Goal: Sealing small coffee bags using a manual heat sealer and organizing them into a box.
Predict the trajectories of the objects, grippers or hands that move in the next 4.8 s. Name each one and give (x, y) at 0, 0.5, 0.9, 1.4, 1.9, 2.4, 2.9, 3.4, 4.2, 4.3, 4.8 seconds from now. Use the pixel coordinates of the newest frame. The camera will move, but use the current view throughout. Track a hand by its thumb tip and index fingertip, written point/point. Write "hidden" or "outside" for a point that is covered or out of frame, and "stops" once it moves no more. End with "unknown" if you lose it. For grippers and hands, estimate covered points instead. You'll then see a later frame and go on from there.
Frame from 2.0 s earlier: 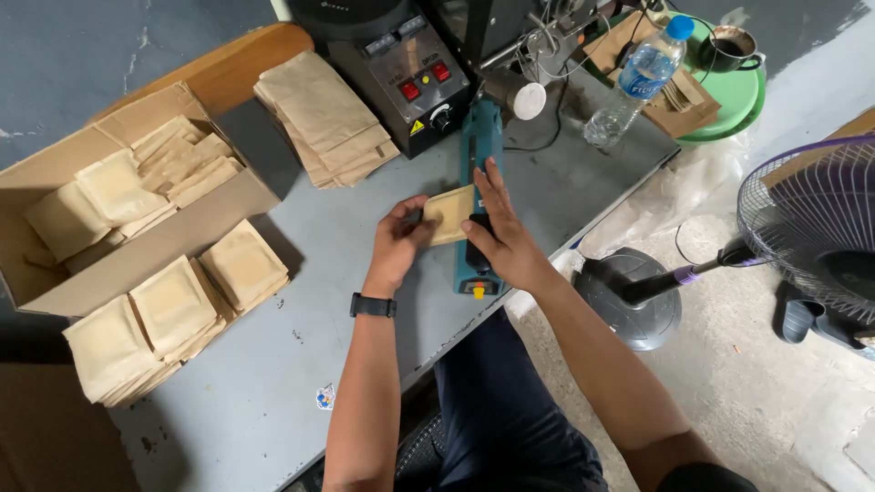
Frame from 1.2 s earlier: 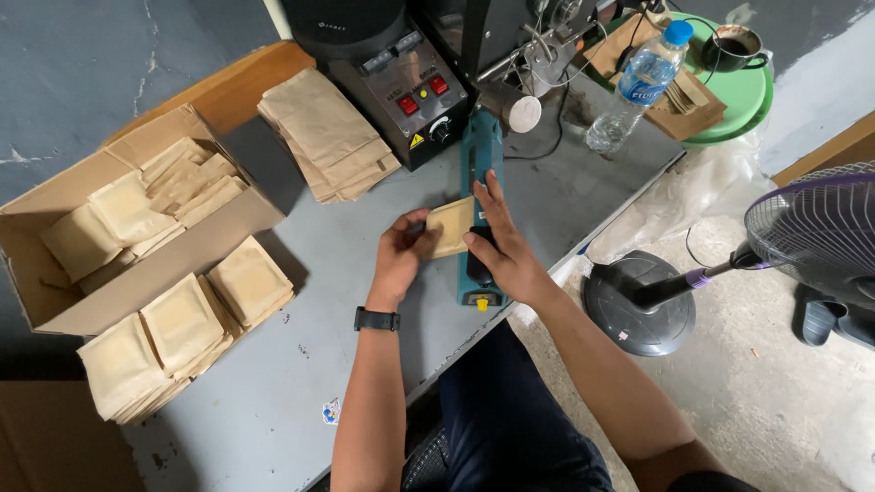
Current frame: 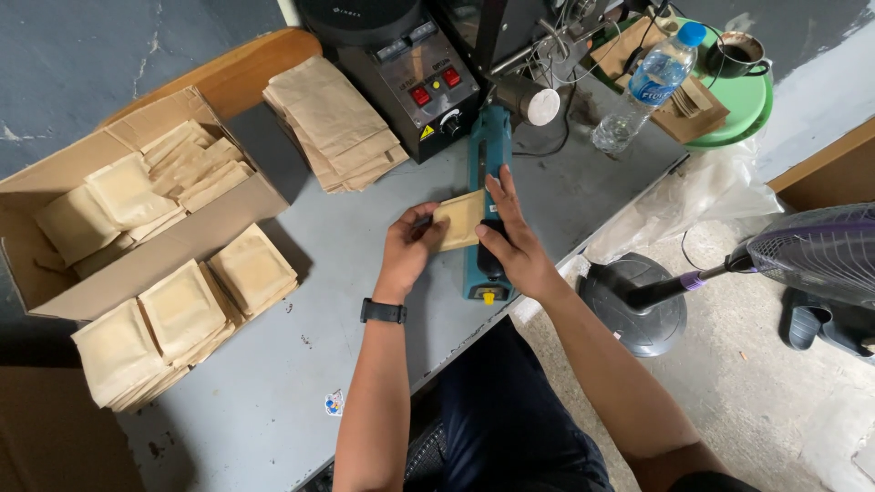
small kraft coffee bag: (461, 220) (460, 222) (446, 217) (432, 256) (400, 306) (394, 318) stops
left hand: (444, 221)/(439, 207) (446, 229)/(430, 204) (428, 234)/(405, 203) (425, 286)/(412, 270) (366, 336)/(354, 323) (290, 291)/(280, 274) (250, 280)/(253, 273) (258, 287)/(266, 269) (280, 287)/(279, 280) (281, 285)/(277, 280) (273, 288)/(272, 279)
right hand: (480, 229)/(488, 180) (482, 226)/(489, 180) (500, 198)/(494, 165) (451, 322)/(481, 271) (414, 297)/(420, 275) (406, 306)/(407, 282) stops

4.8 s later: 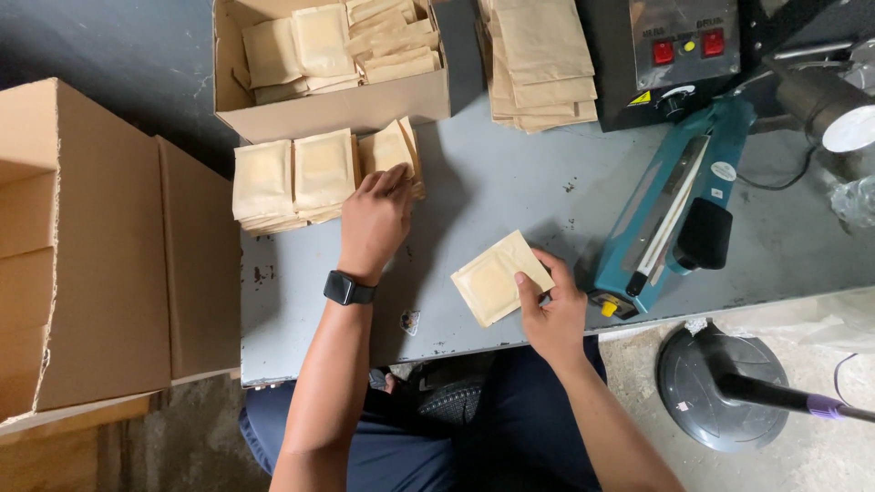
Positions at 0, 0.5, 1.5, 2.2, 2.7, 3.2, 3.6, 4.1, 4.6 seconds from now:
small kraft coffee bag: (500, 277) (500, 278) (502, 278) (502, 277) (501, 277) (502, 279) (495, 267) stops
right hand: (520, 273)/(530, 251) (517, 274)/(526, 253) (521, 273)/(534, 252) (520, 273)/(531, 254) (520, 274)/(531, 253) (521, 276)/(531, 255) (515, 256)/(528, 225) (406, 161)/(423, 149) (405, 155)/(432, 131)

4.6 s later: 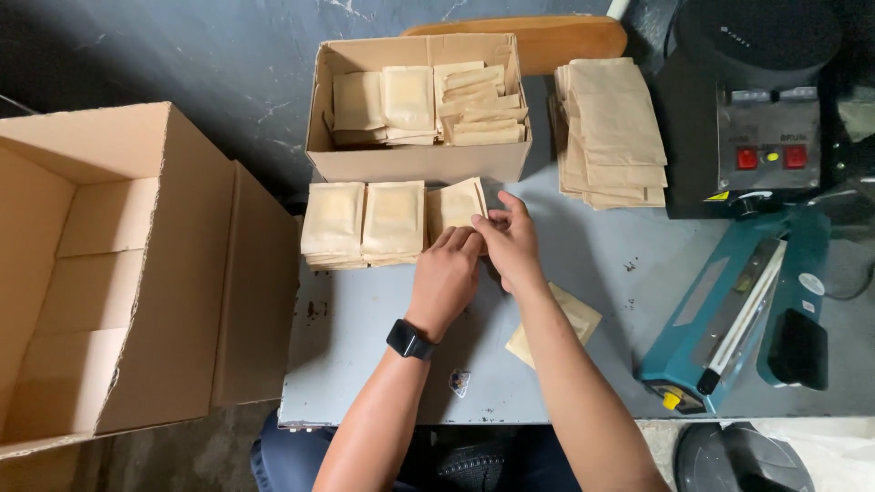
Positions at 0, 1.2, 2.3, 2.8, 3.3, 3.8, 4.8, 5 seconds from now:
stack of kraft coffee bags: (457, 209) (486, 222) (487, 227) (497, 229) (505, 220) (493, 220) (457, 219) (453, 220)
left hand: (472, 255)/(477, 252) (502, 259)/(475, 218) (492, 266)/(487, 222) (517, 281)/(485, 222) (503, 256)/(470, 212) (491, 256)/(461, 215) (385, 220)/(332, 196) (385, 220)/(333, 195)
right hand: (477, 216)/(503, 195) (492, 217)/(497, 204) (493, 213)/(497, 215) (513, 227)/(511, 212) (520, 221)/(527, 193) (488, 228)/(500, 194) (459, 220)/(486, 190) (457, 223)/(496, 182)

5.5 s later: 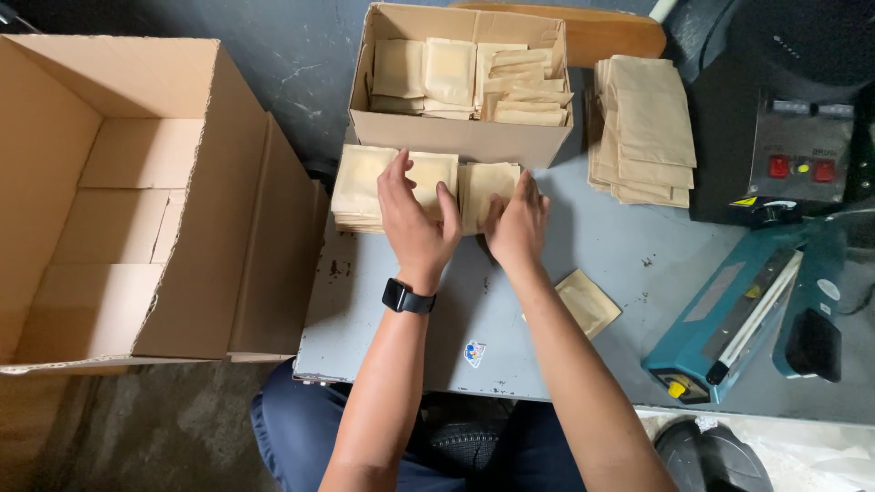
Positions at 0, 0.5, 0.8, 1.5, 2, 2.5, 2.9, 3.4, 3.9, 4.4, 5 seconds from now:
small kraft coffee bag: (580, 305) (580, 305) (580, 305) (580, 305) (580, 305) (580, 305) (580, 305) (583, 307) (597, 254) (514, 193) (487, 189)
left hand: (435, 186)/(401, 150) (524, 220)/(488, 175) (532, 220)/(490, 178) (536, 219)/(494, 179) (536, 220)/(497, 183) (534, 238)/(531, 209) (515, 235)/(519, 225) (559, 278)/(563, 254) (551, 256)/(550, 230) (449, 203)/(439, 175) (437, 195)/(441, 169)
right hand: (490, 196)/(524, 174) (501, 206)/(513, 177) (504, 207)/(518, 176) (491, 209)/(521, 182) (493, 208)/(519, 183) (566, 184)/(575, 168) (588, 274)/(619, 256) (588, 298)/(601, 279) (616, 251)/(622, 247) (540, 207)/(524, 194) (476, 226)/(484, 197)

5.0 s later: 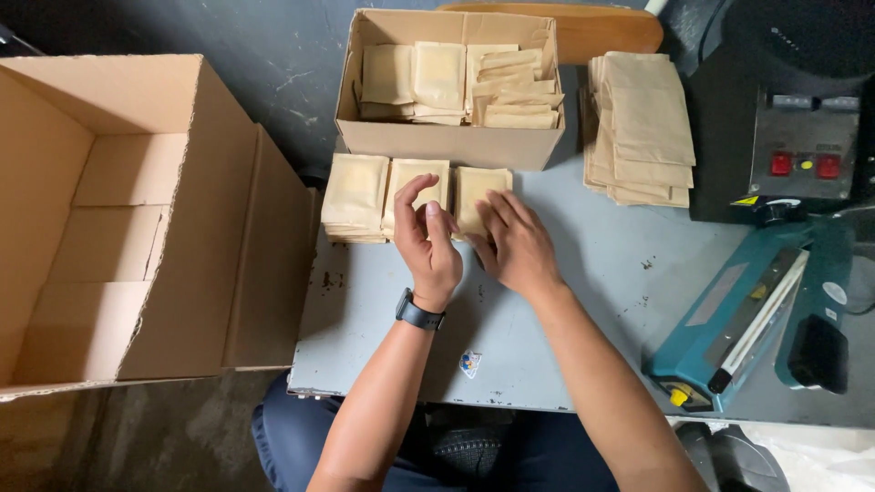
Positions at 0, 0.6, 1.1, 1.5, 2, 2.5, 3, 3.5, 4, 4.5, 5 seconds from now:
small kraft coffee bag: hidden hidden hidden hidden hidden (524, 66) (524, 26) (436, 162) (455, 179) (529, 194) (520, 221)
left hand: (426, 206)/(430, 180) (453, 204)/(455, 184) (474, 115)/(454, 125) (443, 90)/(436, 98) (486, 75)/(489, 79) (515, 64)/(504, 64) (475, 23)/(466, 42) (386, 166)/(388, 169) (404, 173)/(409, 177) (508, 202)/(500, 199) (504, 205)/(508, 222)
right hand: (471, 234)/(479, 204) (474, 234)/(494, 194) (521, 195)/(534, 180) (523, 196)/(532, 185) (523, 194)/(531, 186) (522, 195)/(530, 186) (556, 185)/(554, 175) (523, 196)/(525, 191) (527, 188)/(525, 185) (579, 176)/(566, 189) (571, 185)/(560, 216)

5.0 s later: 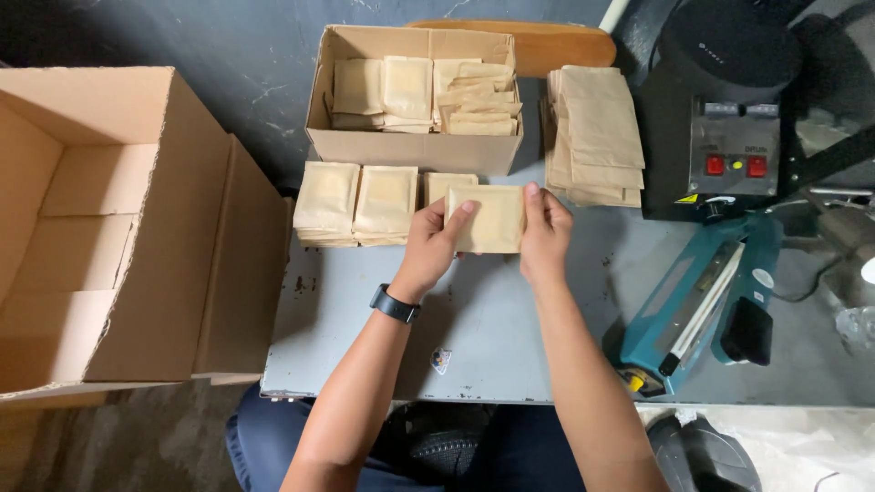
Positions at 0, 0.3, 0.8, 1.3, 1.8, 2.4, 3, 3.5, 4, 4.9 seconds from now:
small kraft coffee bag: (487, 219) (511, 253) (541, 262) (668, 282) stops
left hand: (470, 203)/(475, 220) (503, 233)/(500, 251) (531, 241)/(531, 250) (661, 264)/(654, 255) (671, 275)/(660, 251) (665, 270)/(656, 246) (669, 273)/(655, 247) (671, 273)/(657, 248) (664, 270)/(653, 246) (659, 273)/(656, 247)
right hand: (533, 185)/(524, 214) (555, 224)/(534, 235) (590, 411)/(587, 408) (647, 445)/(644, 441) (721, 389)/(719, 382) (719, 321)/(754, 292) (707, 335)/(752, 304) (712, 332)/(751, 300) (783, 335)/(777, 304) (708, 303)/(754, 275)

